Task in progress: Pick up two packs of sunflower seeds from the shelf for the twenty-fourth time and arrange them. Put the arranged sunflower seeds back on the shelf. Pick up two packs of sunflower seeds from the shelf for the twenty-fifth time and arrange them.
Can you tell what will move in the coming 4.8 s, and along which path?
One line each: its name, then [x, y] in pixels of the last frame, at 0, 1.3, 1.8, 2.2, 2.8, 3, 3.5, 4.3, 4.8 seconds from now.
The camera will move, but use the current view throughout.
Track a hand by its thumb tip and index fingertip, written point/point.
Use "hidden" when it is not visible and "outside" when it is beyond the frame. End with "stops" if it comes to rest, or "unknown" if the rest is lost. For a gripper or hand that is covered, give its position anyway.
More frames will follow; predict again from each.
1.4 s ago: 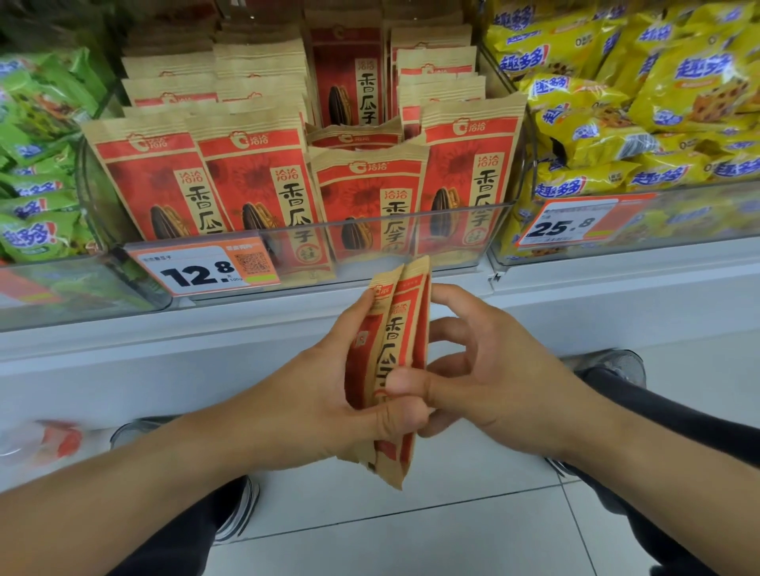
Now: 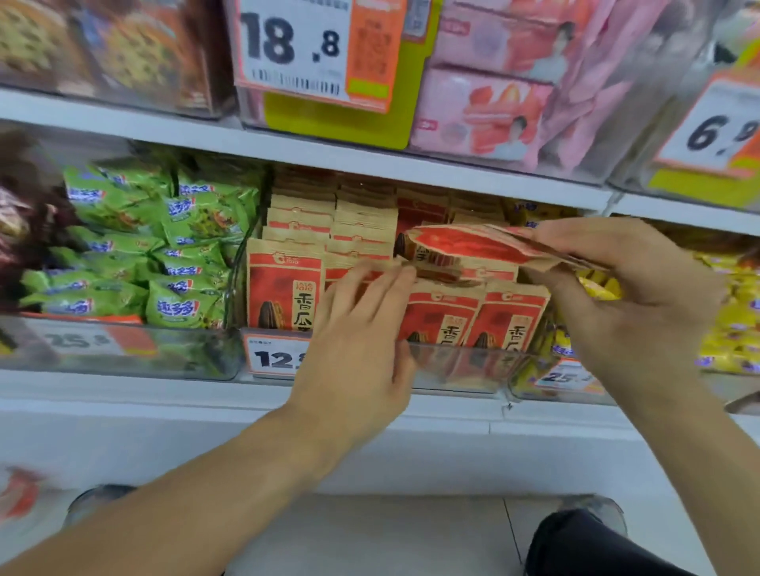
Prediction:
red and tan sunflower seed packs: [493, 246] [419, 221] stops
red and tan sunflower seed packs: [419, 262] [419, 262] [419, 262] [419, 262] [424, 246] [423, 246] [447, 246] [468, 454] [451, 489]
left hand: [404, 345]/[405, 274] [414, 336]/[419, 287] [415, 333]/[421, 289] [413, 331]/[420, 293] [412, 335]/[421, 294] [411, 338]/[421, 293] [408, 342]/[420, 285] [460, 386]/[463, 403] [428, 418]/[434, 438]
right hand: [537, 250]/[545, 234] [444, 244]/[440, 243] [432, 248]/[428, 245] [417, 236]/[437, 273] [424, 228]/[431, 229] [432, 237]/[439, 239] [490, 252]/[496, 258] [512, 378]/[498, 371] [487, 412]/[471, 426]

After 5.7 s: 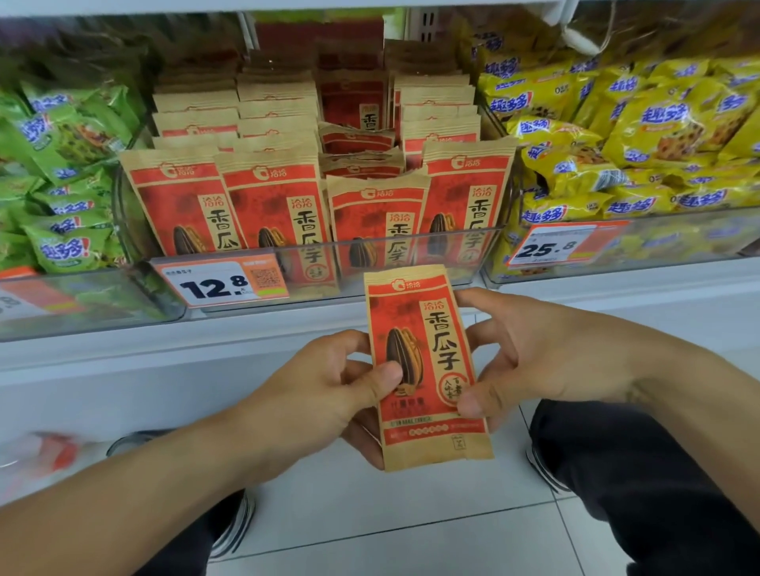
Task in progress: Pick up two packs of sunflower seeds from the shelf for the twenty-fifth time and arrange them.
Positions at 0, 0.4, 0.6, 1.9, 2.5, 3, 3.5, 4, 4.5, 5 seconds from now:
red and tan sunflower seed packs: [425, 366] [425, 381] [405, 355] [425, 379] [415, 370] [391, 382] [413, 385] [401, 389] [406, 402] [409, 351]
left hand: [401, 369]/[409, 366] [361, 323]/[386, 338] [350, 309]/[367, 325] [415, 415]/[401, 432] [411, 402]/[399, 423] [416, 362]/[412, 368] [392, 374]/[417, 358] [432, 339]/[419, 290] [414, 319]/[405, 354] [433, 349]/[395, 371]
right hand: [461, 414]/[412, 313] [471, 428]/[411, 331] [442, 343]/[443, 294] [425, 311]/[441, 336] [428, 423]/[439, 445] [403, 450]/[425, 450] [438, 330]/[444, 325] [424, 336]/[431, 332] [421, 333]/[419, 333] [424, 349]/[436, 352]

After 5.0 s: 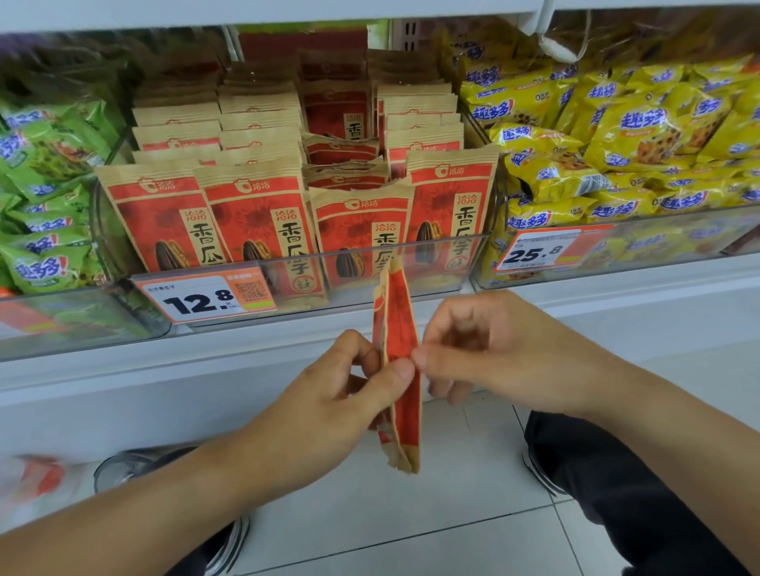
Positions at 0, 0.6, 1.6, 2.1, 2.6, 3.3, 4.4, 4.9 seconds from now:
red and tan sunflower seed packs: [398, 362] [398, 373] [392, 387] [384, 432] [395, 419] [402, 384] [363, 364] [355, 241]
left hand: [421, 361]/[385, 382] [402, 353]/[406, 343] [365, 345]/[380, 323] [379, 334]/[374, 307] [398, 349]/[370, 280] [404, 442]/[364, 283] unknown
right hand: [413, 359]/[425, 362] [414, 438]/[422, 443] [425, 340]/[434, 327] [398, 382]/[419, 364] [404, 365]/[417, 355] [417, 356]/[413, 310] [416, 349]/[425, 273] unknown

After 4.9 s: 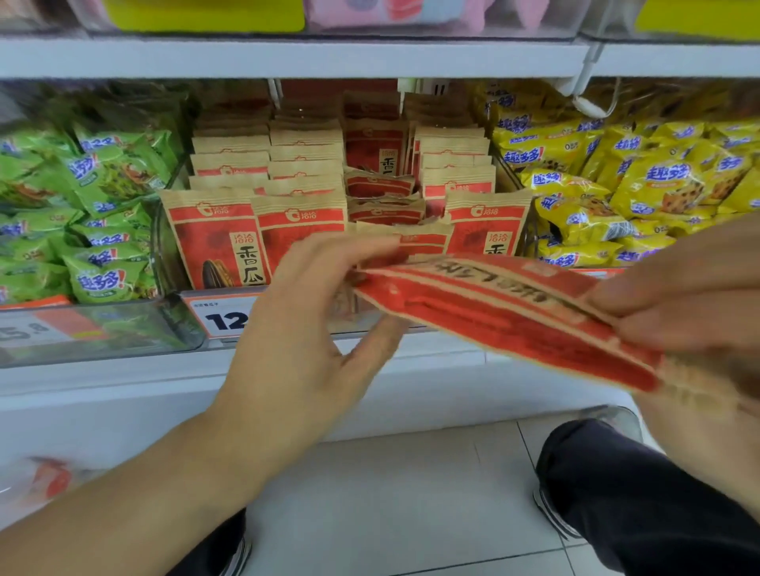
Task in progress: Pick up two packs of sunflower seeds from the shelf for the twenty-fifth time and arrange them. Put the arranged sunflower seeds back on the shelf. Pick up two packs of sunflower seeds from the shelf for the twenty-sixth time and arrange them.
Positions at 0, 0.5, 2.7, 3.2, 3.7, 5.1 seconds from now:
red and tan sunflower seed packs: [404, 276] [408, 160] [376, 136] [373, 143] stops
red and tan sunflower seed packs: [380, 184] [380, 184] [380, 184] [380, 184] [376, 169] [418, 434]
left hand: [408, 307]/[402, 247] [361, 287]/[367, 218] unknown

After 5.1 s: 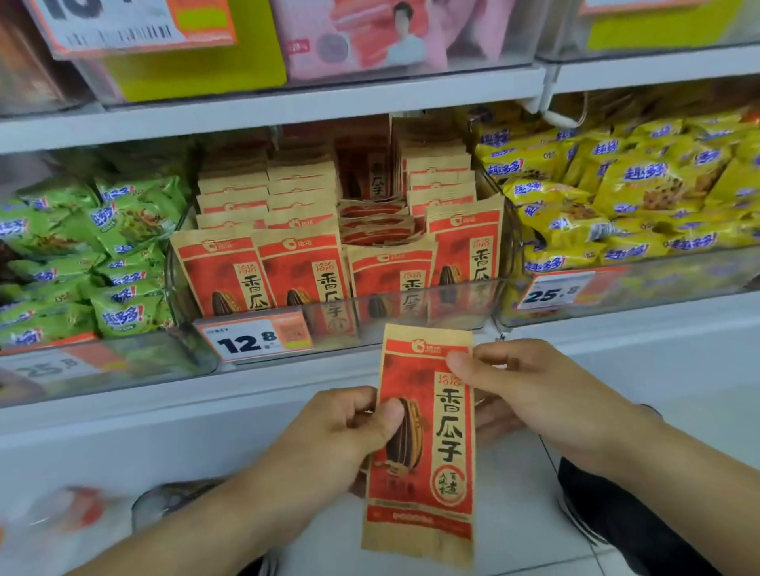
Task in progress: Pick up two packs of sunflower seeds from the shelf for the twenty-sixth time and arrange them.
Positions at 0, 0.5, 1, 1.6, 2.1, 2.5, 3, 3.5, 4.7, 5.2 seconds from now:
red and tan sunflower seed packs: [422, 442] [427, 419] [428, 422] [428, 428] [423, 446] [428, 443] [430, 413] [437, 416] [418, 408] [408, 433]
left hand: [405, 402]/[418, 419] [417, 428]/[430, 442] [379, 385]/[409, 406] [383, 385]/[398, 394] [399, 399]/[410, 407] [413, 398]/[415, 411] [423, 454]/[413, 478] [431, 453]/[424, 477] [387, 391]/[405, 379] [421, 378]/[423, 353]
right hand: [447, 358]/[435, 389] [433, 401]/[426, 401] [460, 457]/[425, 397] [432, 364]/[445, 375] [421, 386]/[431, 403] [432, 382]/[439, 400] [436, 366]/[442, 379] [445, 463]/[452, 471] [447, 366]/[439, 361] [433, 382]/[420, 379]

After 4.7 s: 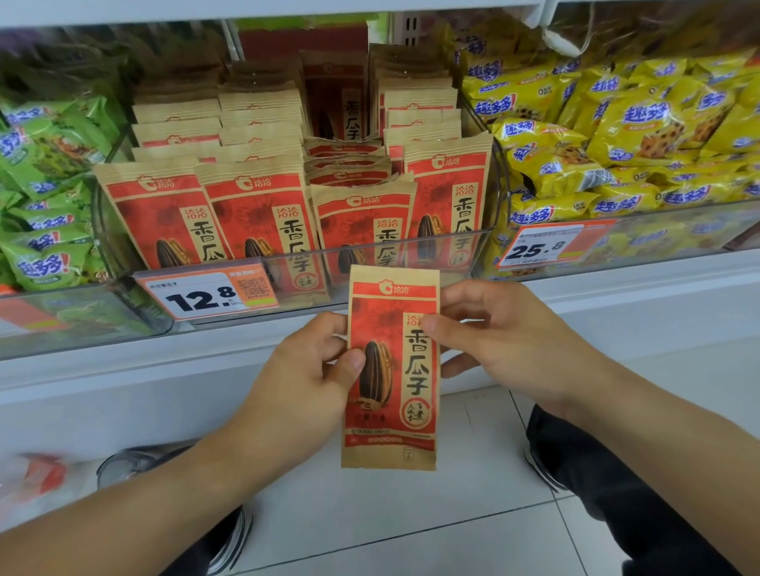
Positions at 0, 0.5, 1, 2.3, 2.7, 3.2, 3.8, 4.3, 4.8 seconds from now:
red and tan sunflower seed packs: [392, 368] [379, 394] [391, 405] [411, 373] [393, 380] [393, 382] [378, 384] [387, 404] [402, 417]
left hand: [358, 351]/[377, 337] [393, 335]/[397, 309] [387, 331]/[397, 335] [410, 422]/[396, 446] [405, 362]/[389, 353] [374, 367]/[393, 346] [351, 328]/[364, 352] [395, 351]/[394, 306] [382, 348]/[405, 338]
right hand: [423, 324]/[415, 318] [407, 340]/[393, 338] [406, 349]/[393, 346] [432, 429]/[439, 406] [406, 438]/[420, 415] [399, 384]/[416, 368] [412, 331]/[415, 333] [398, 367]/[420, 359] [396, 370]/[409, 365]

